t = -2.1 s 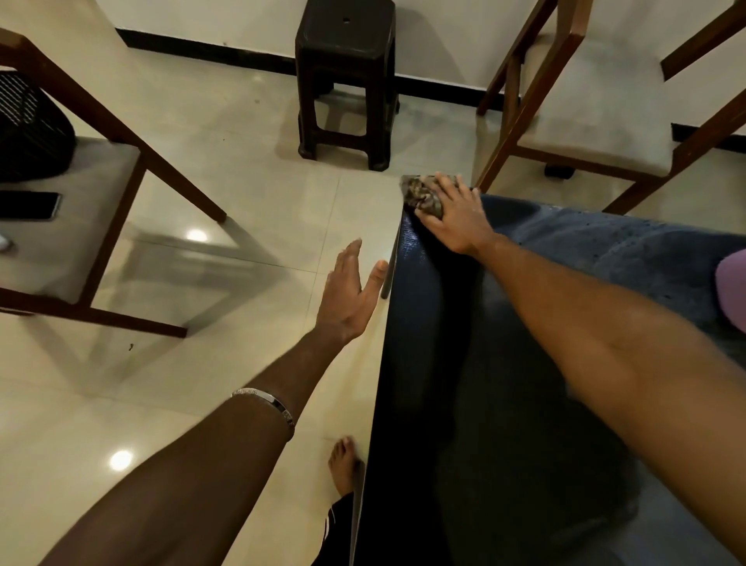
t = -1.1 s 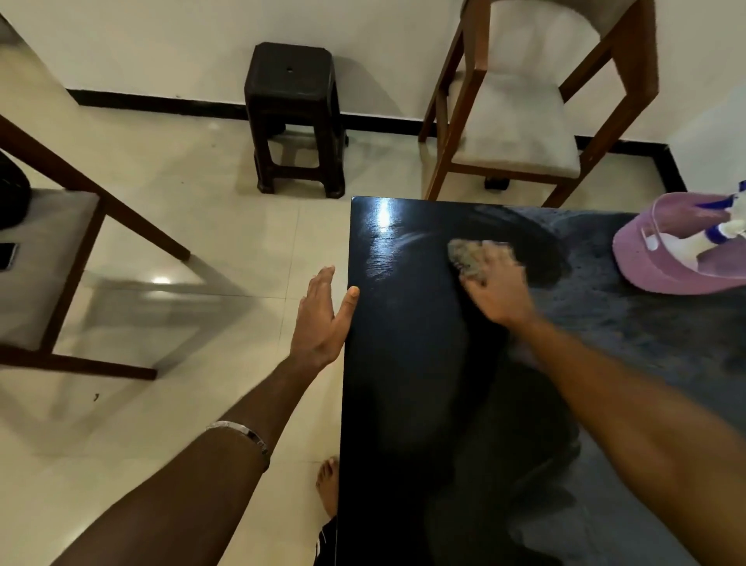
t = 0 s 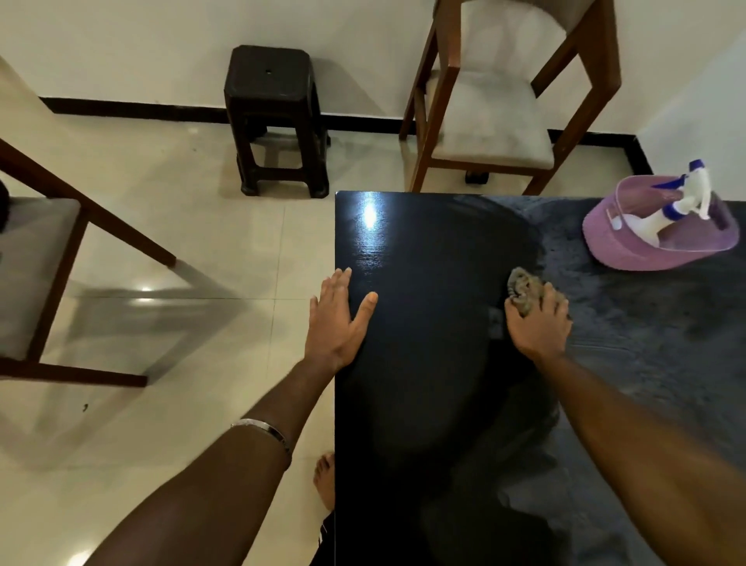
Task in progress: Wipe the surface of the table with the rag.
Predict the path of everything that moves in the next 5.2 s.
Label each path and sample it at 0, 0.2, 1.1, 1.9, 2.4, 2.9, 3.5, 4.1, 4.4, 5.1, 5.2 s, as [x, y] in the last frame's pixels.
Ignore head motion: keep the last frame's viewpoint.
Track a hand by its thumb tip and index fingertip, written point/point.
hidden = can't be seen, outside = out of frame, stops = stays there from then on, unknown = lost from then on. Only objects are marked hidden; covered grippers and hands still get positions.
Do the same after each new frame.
checkered rag: [528, 292] [445, 312] [507, 394] [635, 464] [612, 562] outside outside [679, 479] [689, 464] [608, 418] [596, 431]
left hand: [369, 294]/[346, 269] [370, 314]/[345, 285] [451, 400]/[409, 357] [513, 485]/[467, 437] [548, 543]/[499, 481] outside/[512, 511] [678, 542]/[614, 481] [709, 488]/[646, 437] [685, 448]/[628, 401] [634, 401]/[577, 362] [632, 395]/[575, 356]
right hand: [508, 306]/[533, 289] [420, 331]/[441, 307] [482, 421]/[500, 381] [603, 489]/[620, 451] outside/[602, 540] outside/[561, 540] [744, 535]/outside [663, 523]/[648, 463] [694, 501]/[673, 446] [590, 473]/[569, 423] [594, 481]/[565, 436]

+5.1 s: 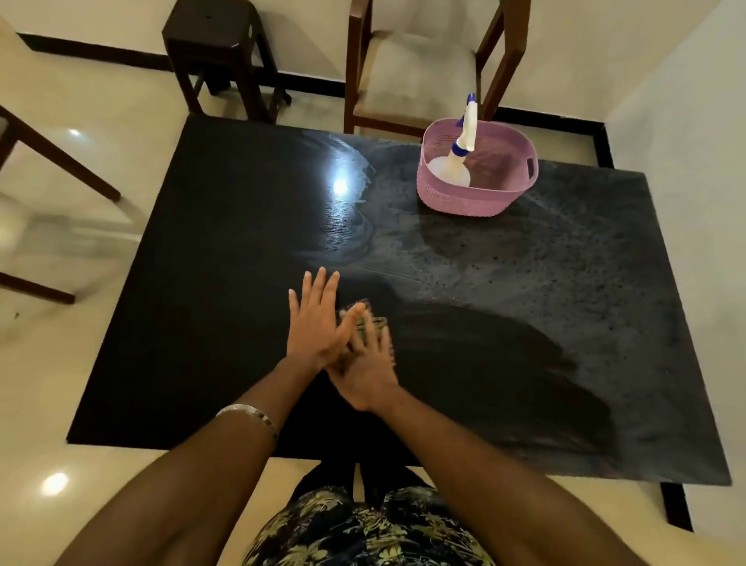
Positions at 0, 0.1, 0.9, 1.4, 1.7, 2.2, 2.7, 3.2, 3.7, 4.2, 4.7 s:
checkered rag: [364, 329] [350, 339] [388, 266] [485, 266] [375, 283] [532, 265] [322, 268] [521, 320] [398, 379] [641, 421] [469, 449]
left hand: [358, 303]/[334, 271] [359, 298]/[336, 267] [345, 287]/[320, 261] [337, 286]/[312, 259] [344, 290]/[318, 263] [327, 279]/[304, 252] [315, 273]/[290, 250] [366, 287]/[347, 260] [416, 345]/[401, 310] [495, 387]/[466, 344] [524, 423]/[479, 369]
right hand: [327, 369]/[328, 329] [326, 375]/[324, 341] [363, 283]/[379, 253] [467, 280]/[485, 256] [358, 311]/[363, 270] [512, 268]/[539, 262] [294, 310]/[293, 265] [498, 333]/[524, 313] [380, 417]/[378, 377] [618, 439]/[628, 412] [446, 503]/[436, 451]

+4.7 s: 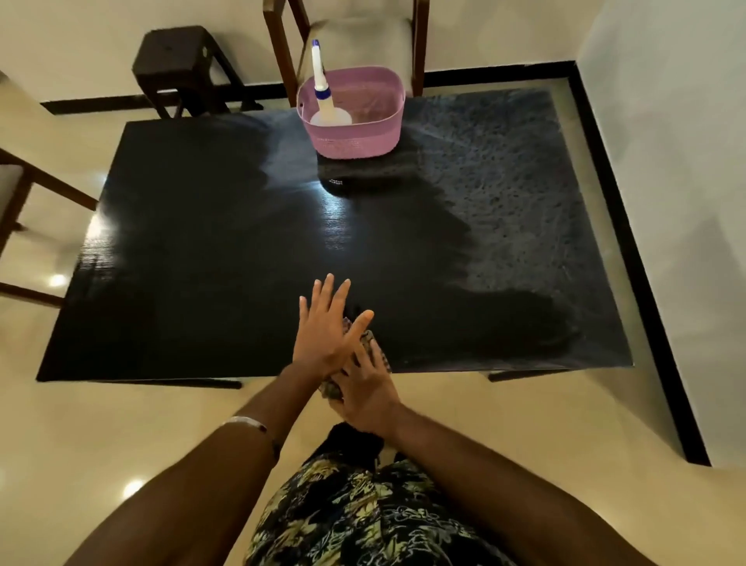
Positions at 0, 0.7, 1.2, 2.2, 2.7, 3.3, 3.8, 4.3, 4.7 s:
checkered rag: [356, 356] [530, 340] [485, 341] [580, 293] [595, 317] [579, 266] [502, 239] [539, 245] [480, 299]
left hand: [367, 311]/[345, 278] [423, 310]/[402, 276] [456, 299]/[433, 263] [507, 282]/[473, 252] [550, 294]/[508, 265] [534, 277]/[493, 252] [467, 243]/[435, 224] [446, 227]/[420, 207] [453, 238]/[427, 217]
right hand: [331, 401]/[324, 360] [499, 357]/[523, 326] [472, 370]/[478, 328] [562, 313]/[569, 284] [584, 344]/[584, 307] [570, 286]/[575, 256] [482, 263]/[489, 228] [526, 270]/[534, 233] [469, 334]/[466, 289]

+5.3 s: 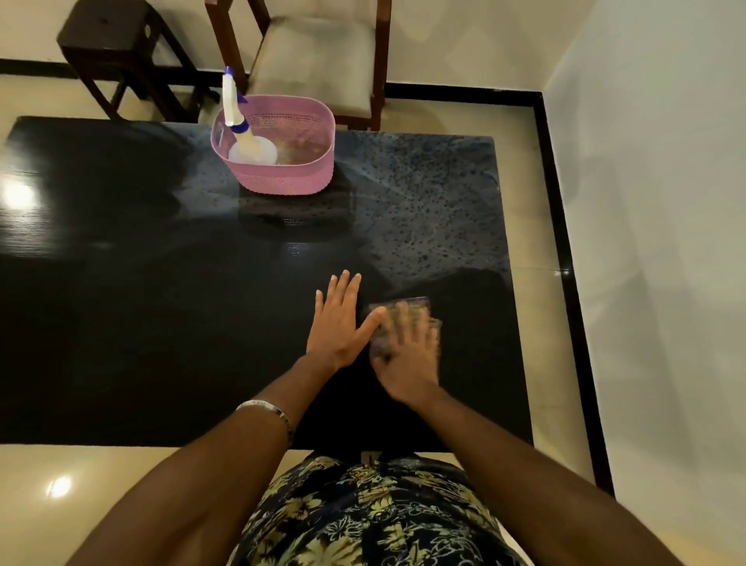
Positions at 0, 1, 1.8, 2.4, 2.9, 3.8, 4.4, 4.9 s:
checkered rag: [402, 327] [478, 228] [471, 140] [412, 172] [379, 293] [410, 268] [467, 151] [453, 138]
left hand: [380, 307]/[355, 273] [414, 237]/[389, 212] [401, 183]/[381, 163] [391, 205]/[370, 185] [392, 229]/[367, 206] [389, 235]/[364, 212] [389, 187]/[367, 168] [388, 181]/[368, 160]
right hand: [374, 350]/[387, 309] [459, 242]/[472, 217] [452, 152]/[469, 138] [406, 193]/[408, 166] [360, 317]/[358, 289] [398, 295]/[398, 258] [448, 164]/[466, 146] [432, 149]/[450, 133]

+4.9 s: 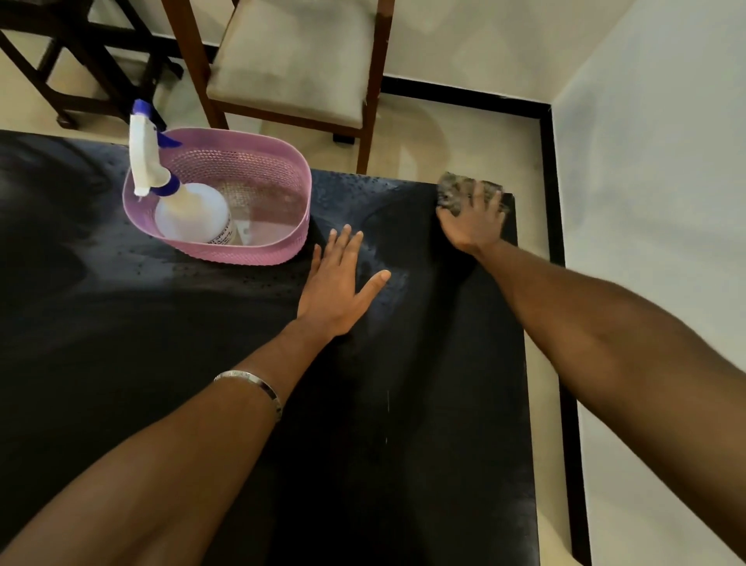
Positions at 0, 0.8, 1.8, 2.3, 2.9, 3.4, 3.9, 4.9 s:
checkered rag: [467, 195] [376, 327] [456, 325] [360, 397] [305, 478] [465, 415] [434, 409] outside
left hand: [382, 270]/[356, 229] [386, 319]/[359, 273] [369, 341]/[345, 293] [352, 354]/[330, 302] [347, 396]/[320, 336] [309, 465]/[276, 395] [153, 438]/[136, 371] outside
right hand: [439, 208]/[463, 185] [355, 369]/[348, 322] [431, 348]/[453, 310] [348, 446]/[345, 388] [273, 529]/[271, 467] [439, 452]/[458, 403] [388, 433]/[428, 398] outside

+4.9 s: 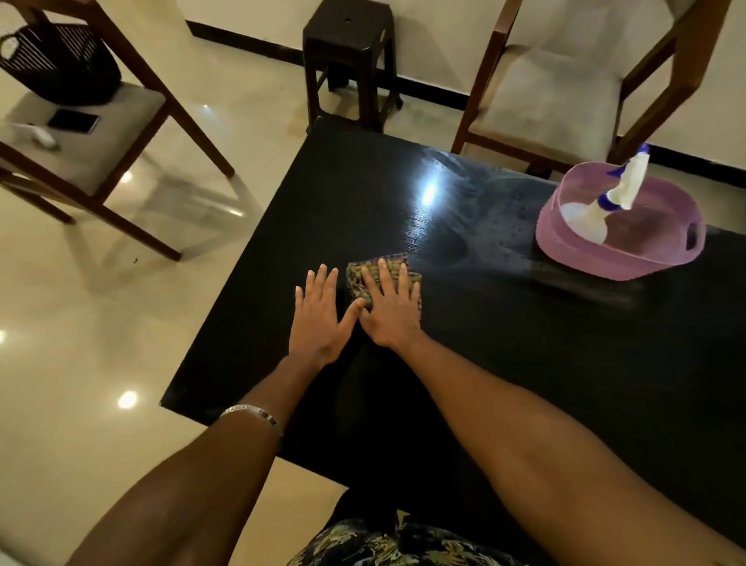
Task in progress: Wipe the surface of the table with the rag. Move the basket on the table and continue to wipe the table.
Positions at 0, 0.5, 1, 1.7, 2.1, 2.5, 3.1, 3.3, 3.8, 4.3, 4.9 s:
checkered rag: [381, 281] [539, 346] [564, 388] outside [511, 379] [678, 393] [548, 358] [551, 365] stops
pink plastic basket with spray bottle: [619, 222] [619, 222] [619, 222] [619, 222] [619, 222] [619, 222] [619, 222] [619, 222] [620, 221] [608, 225] [456, 211]
left hand: [359, 297]/[332, 267] [425, 316]/[398, 281] [519, 351]/[484, 309] [553, 347]/[519, 302] [539, 335]/[507, 292] [533, 330]/[507, 290] [544, 315]/[514, 278] [555, 284]/[523, 257] [571, 213]/[553, 226] [551, 229]/[539, 232] [412, 233]/[404, 232]
right hand: [358, 305]/[366, 270] [525, 373]/[536, 338] [537, 418]/[565, 379] [718, 435]/outside [505, 422]/[504, 373] [655, 412]/[688, 384] [532, 387]/[547, 341] [609, 319]/[626, 305] [656, 255]/[651, 251] [645, 267]/[641, 251] [501, 248]/[492, 230]

